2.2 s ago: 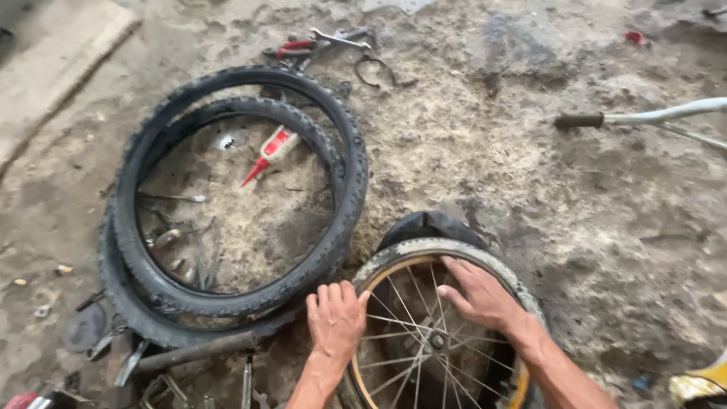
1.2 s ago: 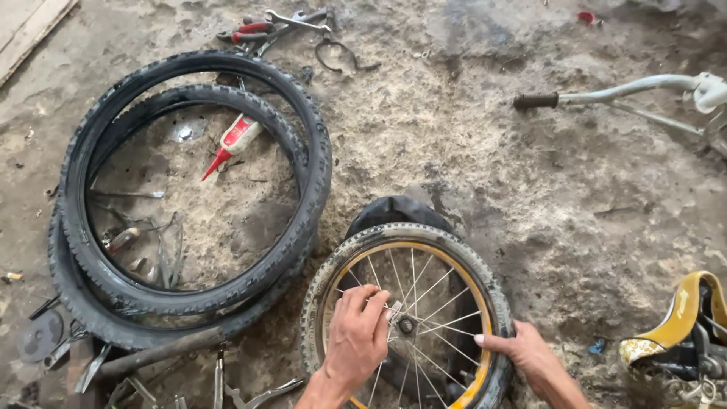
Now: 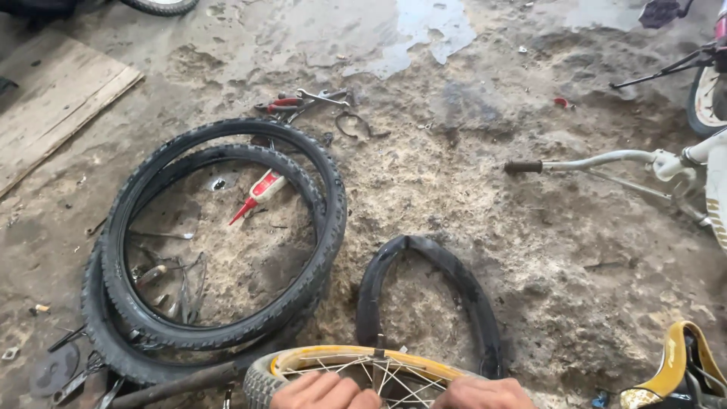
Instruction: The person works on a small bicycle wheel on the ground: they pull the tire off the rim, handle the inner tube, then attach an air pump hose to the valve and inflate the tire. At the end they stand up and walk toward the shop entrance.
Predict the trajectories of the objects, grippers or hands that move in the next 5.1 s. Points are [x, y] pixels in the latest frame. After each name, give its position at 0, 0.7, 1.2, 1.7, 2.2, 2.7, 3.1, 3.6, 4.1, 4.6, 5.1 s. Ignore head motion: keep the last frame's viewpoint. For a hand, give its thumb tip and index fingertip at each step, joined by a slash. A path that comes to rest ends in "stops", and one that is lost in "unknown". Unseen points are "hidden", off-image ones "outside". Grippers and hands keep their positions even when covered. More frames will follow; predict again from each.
small bicycle wheel with yellow rim: [369, 384] [414, 369] [388, 349] [406, 339] [417, 341] [423, 342] [418, 341] [387, 327] [429, 321] [447, 324] [458, 332]
left hand: [361, 402]/[364, 395] [420, 393]/[383, 345] [443, 379]/[439, 319] [445, 342]/[428, 301] [393, 332]/[395, 301] [429, 353]/[394, 301] [431, 331]/[418, 287] [404, 315]/[394, 284] [430, 319]/[420, 274] [479, 306]/[458, 278] [481, 321]/[471, 303]
right hand: [447, 405]/[444, 399] [486, 376]/[493, 352] [440, 370]/[458, 311] [441, 359]/[462, 290] [455, 353]/[485, 267] [460, 357]/[477, 289] [438, 342]/[449, 273] [426, 333]/[437, 273] [482, 324]/[499, 282] [493, 319]/[482, 264] [490, 338]/[493, 290]

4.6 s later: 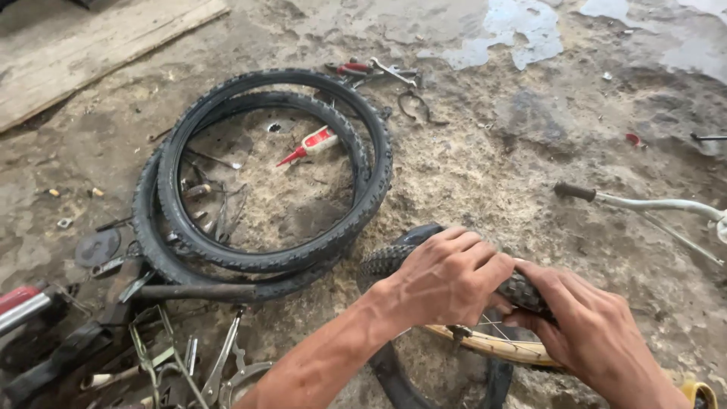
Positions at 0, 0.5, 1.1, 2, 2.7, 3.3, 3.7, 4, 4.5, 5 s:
small bicycle wheel with yellow rim: [475, 309] [481, 320] [418, 291] [402, 295] [440, 304] [437, 304] [447, 293] [454, 292] [422, 270] [443, 266]
left hand: [515, 300]/[500, 269] [509, 315]/[504, 296] [435, 289]/[421, 259] [415, 268]/[409, 263] [452, 296]/[429, 252] [445, 290]/[441, 249] [388, 275]/[385, 243] [404, 265]/[395, 240] [416, 279]/[386, 234] [441, 231]/[428, 253]
right hand: [519, 318]/[524, 265] [511, 335]/[525, 293] [459, 306]/[478, 249] [433, 287]/[443, 262] [466, 292]/[493, 272] [442, 299]/[454, 237] [491, 263]/[503, 248] [504, 259]/[521, 241] [423, 240]/[421, 194] [490, 218]/[494, 180]

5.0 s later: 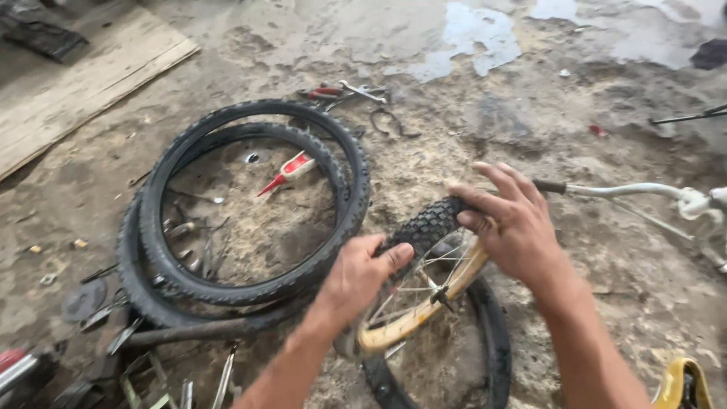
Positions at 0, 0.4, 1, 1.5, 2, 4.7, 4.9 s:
small bicycle wheel with yellow rim: [418, 278] [498, 303] [537, 337] [525, 332] [519, 332] hidden [453, 256]
silver floor pump with red gauge and green hose: [16, 370] hidden hidden hidden hidden outside outside
left hand: [410, 245]/[403, 267] [534, 364]/[522, 321] [595, 389]/[603, 355] [587, 382]/[587, 348] [575, 380]/[578, 347] outside outside
right hand: [456, 227]/[455, 191] [523, 320]/[561, 255] [614, 380]/[667, 327] [593, 356]/[632, 302] [578, 349]/[614, 294] unknown

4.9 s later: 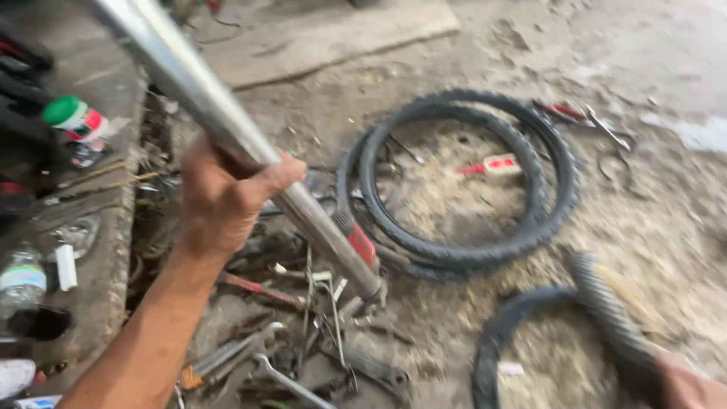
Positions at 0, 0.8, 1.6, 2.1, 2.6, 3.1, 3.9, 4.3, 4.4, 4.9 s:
small bicycle wheel with yellow rim: [625, 329] [643, 383] [630, 383] [651, 400] [632, 402] [616, 404] [620, 388] [629, 375] [633, 377] [620, 377]
silver floor pump with red gauge and green hose: [239, 142] [440, 289] [441, 343] [448, 293] [415, 320] [415, 320] [483, 308] [464, 321] [456, 326] [471, 291]
left hand: [294, 168]/[278, 162] [459, 348]/[470, 323] [468, 388]/[489, 364] [478, 341]/[478, 314] [389, 293]/[397, 292] [389, 210]/[372, 199] [467, 191]/[474, 186] [622, 397]/[607, 390] outside/[602, 402] [597, 396]/[580, 386]
right hand: [677, 380]/[669, 333] outside/[569, 379] outside/[556, 382] outside/[577, 394] unknown

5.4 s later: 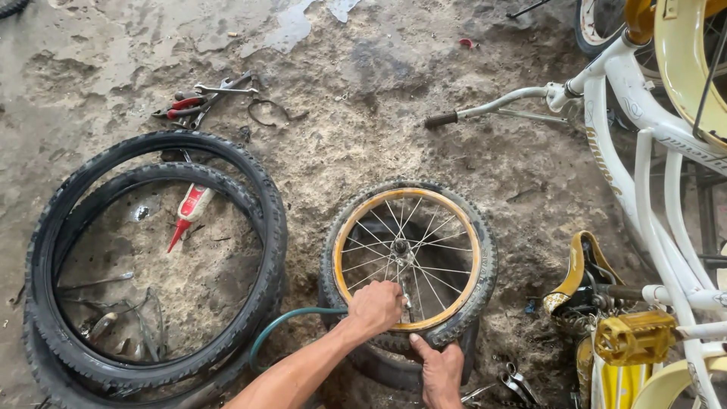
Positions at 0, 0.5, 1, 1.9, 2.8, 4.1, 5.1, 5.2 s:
small bicycle wheel with yellow rim: [406, 259] [406, 259] [406, 262] [391, 263] [389, 262] [419, 191] [426, 185] [418, 180]
silver floor pump with red gauge and green hose: [284, 323] [277, 311] [274, 308] [268, 308] [274, 292] hidden outside outside
left hand: [403, 299]/[399, 301] [402, 309]/[395, 310] [398, 319]/[396, 317] [379, 322]/[389, 317] [383, 304]/[391, 290] unknown
right hand: [413, 336]/[421, 327] [412, 339]/[421, 329] [414, 341]/[424, 332] [413, 340]/[427, 327] [410, 336]/[421, 326] [429, 181]/[447, 151] [407, 147]/[436, 121] [413, 153]/[435, 109]

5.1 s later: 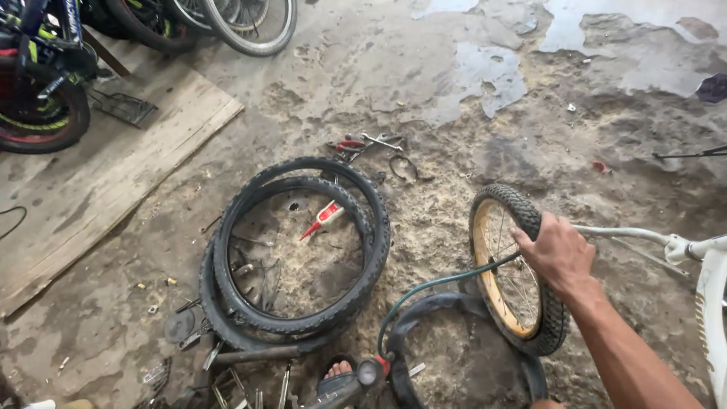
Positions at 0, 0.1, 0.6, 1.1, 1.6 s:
silver floor pump with red gauge and green hose: [346, 389] [341, 389] [335, 391] [305, 389] [295, 395]
left hand: [93, 370]/[87, 335] [164, 373]/[153, 337] [277, 353]/[271, 324] [213, 338]/[206, 317] [263, 323]/[257, 303]
right hand: [512, 235]/[544, 223] [515, 241]/[546, 214] [515, 233]/[545, 212] [526, 230]/[562, 234] [513, 242]/[542, 216]

